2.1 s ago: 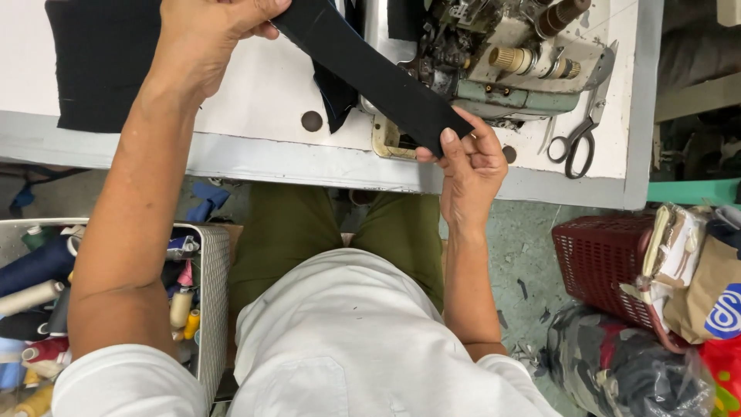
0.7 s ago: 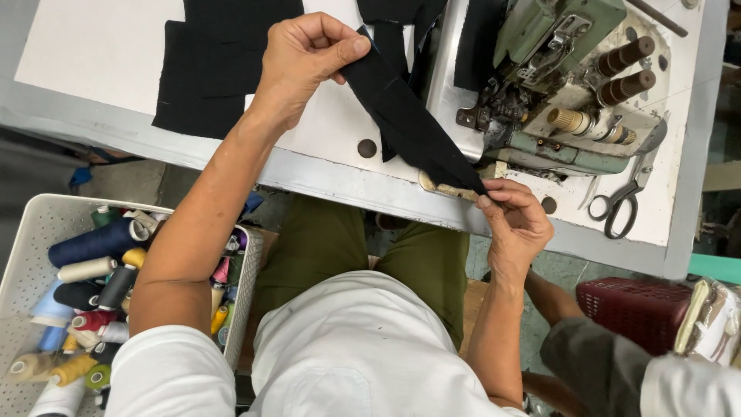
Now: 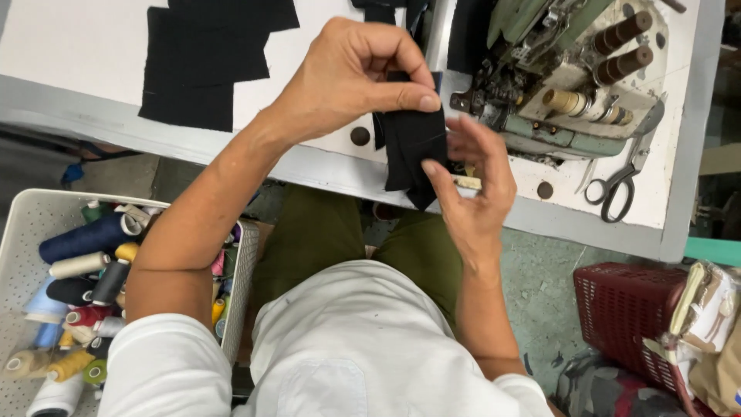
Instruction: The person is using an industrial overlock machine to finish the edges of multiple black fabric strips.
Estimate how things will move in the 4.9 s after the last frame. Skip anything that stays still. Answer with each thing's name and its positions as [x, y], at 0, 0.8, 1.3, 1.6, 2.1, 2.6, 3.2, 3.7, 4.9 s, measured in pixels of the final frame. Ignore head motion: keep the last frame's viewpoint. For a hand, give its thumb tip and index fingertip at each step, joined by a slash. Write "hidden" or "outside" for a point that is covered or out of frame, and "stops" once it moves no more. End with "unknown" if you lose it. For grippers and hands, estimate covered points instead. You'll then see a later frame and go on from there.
black fabric strip: [424, 151] [465, 173] [550, 148] [534, 190] [472, 177] [425, 122] [445, 124] [447, 132] [451, 182]
black fabric strip: [403, 153] [389, 123] [382, 122] [378, 121] [400, 168] [367, 159] [331, 149] [324, 154] [392, 184]
left hand: [440, 98]/[424, 92] [389, 49]/[396, 43] unknown
right hand: [430, 157]/[463, 122] [491, 141]/[505, 129] [561, 149]/[566, 137] [553, 143]/[558, 150] [467, 167]/[458, 169] [451, 184]/[443, 162] [502, 159]/[517, 162] [511, 155]/[526, 163] [462, 143]/[491, 157]

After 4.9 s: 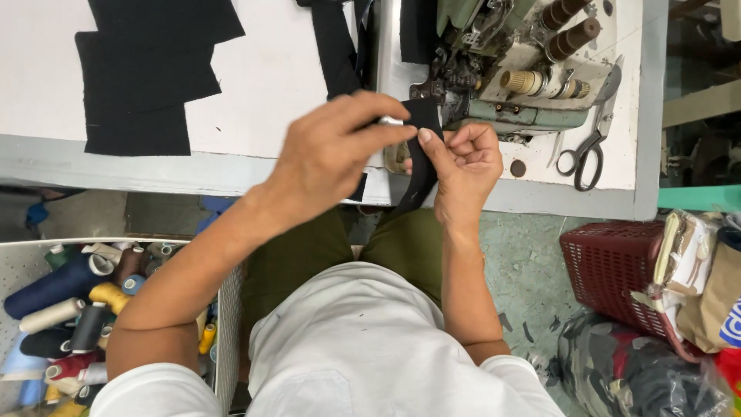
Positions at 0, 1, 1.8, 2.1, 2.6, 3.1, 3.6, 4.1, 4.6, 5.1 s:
black fabric strip: [421, 174] [415, 165] [413, 159] [411, 172] [419, 149] [420, 96] [420, 70] [420, 55] [421, 29] [424, 29]
black fabric strip: [359, 188] [365, 185] [379, 166] [401, 105] [400, 108] [403, 105] [390, 192] [389, 189] [387, 179] [387, 98]
left hand: [378, 125]/[410, 126] [405, 101]/[424, 98] [403, 95]/[426, 94] [411, 110]/[429, 112] [407, 111]/[427, 113] [407, 108]/[419, 113] [409, 109]/[429, 107] [410, 110]/[422, 102] [411, 82]/[418, 89] [417, 5]/[424, 7]
right hand: [427, 133]/[457, 144] [430, 143]/[443, 142] [416, 155]/[415, 161] [417, 157]/[419, 177] [413, 159]/[413, 173] [412, 160]/[411, 174] [419, 159]/[415, 169] [414, 157]/[408, 158] [410, 154]/[401, 159] [412, 155]/[401, 158]

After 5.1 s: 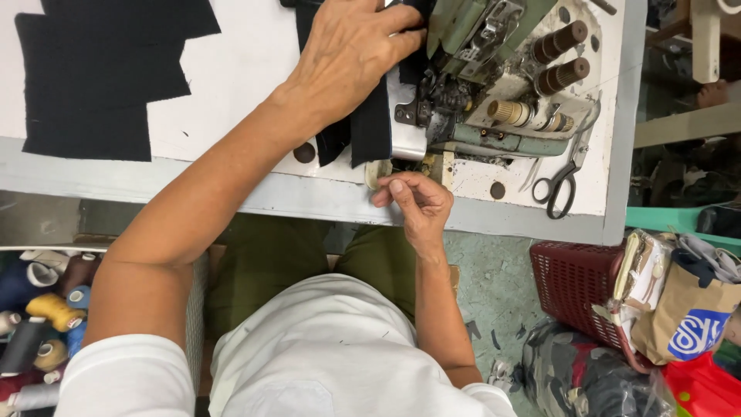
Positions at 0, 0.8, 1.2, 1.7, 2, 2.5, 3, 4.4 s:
black fabric strip: [413, 56] [391, 83] [368, 51] [373, 56] [376, 57] [379, 65] [376, 72] [373, 66]
black fabric strip: [370, 122] [350, 171] [362, 182] [369, 188] [371, 188] [374, 188] [370, 183] [357, 162]
left hand: [407, 30]/[414, 34] [347, 64]/[355, 108] [369, 88]/[370, 124] [401, 96]/[393, 119] [409, 99]/[396, 115] [401, 110]/[400, 120] [385, 101]/[407, 103] [338, 116]/[355, 56]
right hand: [393, 182]/[382, 183] [403, 135]/[415, 114] [400, 141]/[411, 128] [420, 144]/[427, 136] [420, 148]/[428, 136] [419, 153]/[428, 136] [417, 151]/[428, 134] [395, 205]/[390, 198]

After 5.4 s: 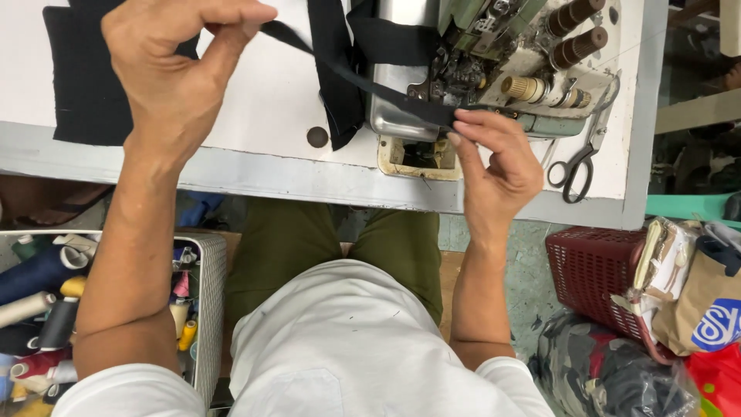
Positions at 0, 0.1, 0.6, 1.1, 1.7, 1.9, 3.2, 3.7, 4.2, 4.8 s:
black fabric strip: [353, 79] [359, 83] [338, 98] [345, 115] [356, 106] [357, 105] [359, 99] [358, 98] [362, 89] [387, 50]
left hand: [257, 7]/[268, 16] [242, 13]/[261, 24] [239, 39]/[249, 12] [402, 126]/[417, 116] [404, 100]/[419, 97] [406, 96]/[423, 98] [401, 80]/[424, 83] [404, 80]/[423, 83] [405, 84]/[427, 87] [399, 62]/[427, 57]
right hand: [450, 133]/[459, 129] [436, 133]/[441, 130] [449, 132]/[463, 121] [448, 126]/[461, 116] [427, 134]/[436, 112] [430, 132]/[440, 112] [428, 126]/[438, 107] [432, 124]/[441, 105] [430, 129]/[440, 111] [431, 135]/[437, 119]

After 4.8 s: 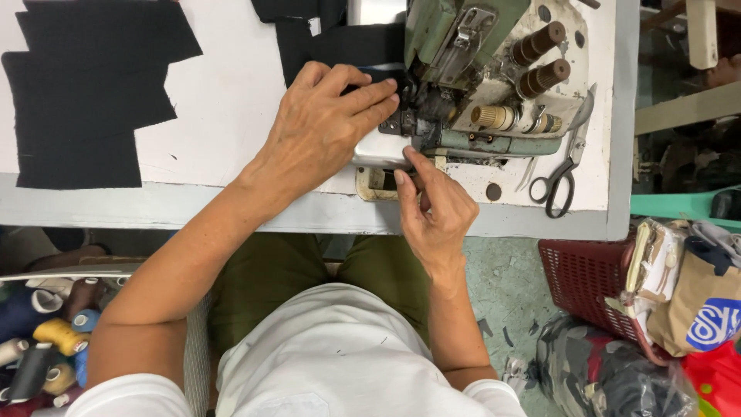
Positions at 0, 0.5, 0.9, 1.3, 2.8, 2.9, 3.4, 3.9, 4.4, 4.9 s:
black fabric strip: [353, 88] [368, 151] [361, 179] [367, 202] [384, 199] [385, 201] [384, 215] [389, 201] [391, 131] [391, 112]
left hand: [366, 99]/[394, 93] [371, 91]/[377, 80] [366, 99]/[389, 94] [387, 117]/[391, 115] [401, 145]/[402, 135] [402, 155]/[408, 143] [407, 175]/[414, 165] [408, 172]/[413, 160] stops
right hand: [402, 171]/[408, 154] [376, 195]/[373, 178] [370, 193]/[374, 184] [377, 206]/[380, 198] [391, 215]/[388, 214] [389, 218]/[386, 218] [389, 224]/[389, 227] [389, 223]/[390, 228] [394, 220]/[394, 223] [393, 214]/[392, 214]

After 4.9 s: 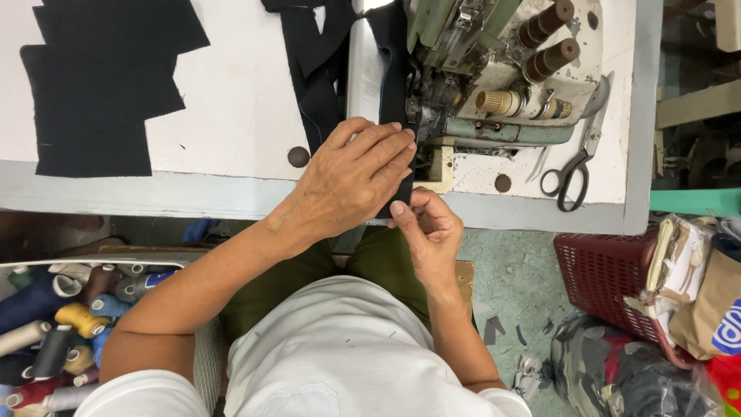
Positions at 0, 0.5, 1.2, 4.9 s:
black fabric strip: [394, 102] [394, 85] [393, 50] [396, 15]
left hand: [410, 162]/[415, 146] [404, 168]/[407, 155] [407, 152]/[406, 126] unknown
right hand: [397, 205]/[395, 206] [399, 191]/[399, 193] [399, 185]/[399, 184] [394, 190]/[396, 192]

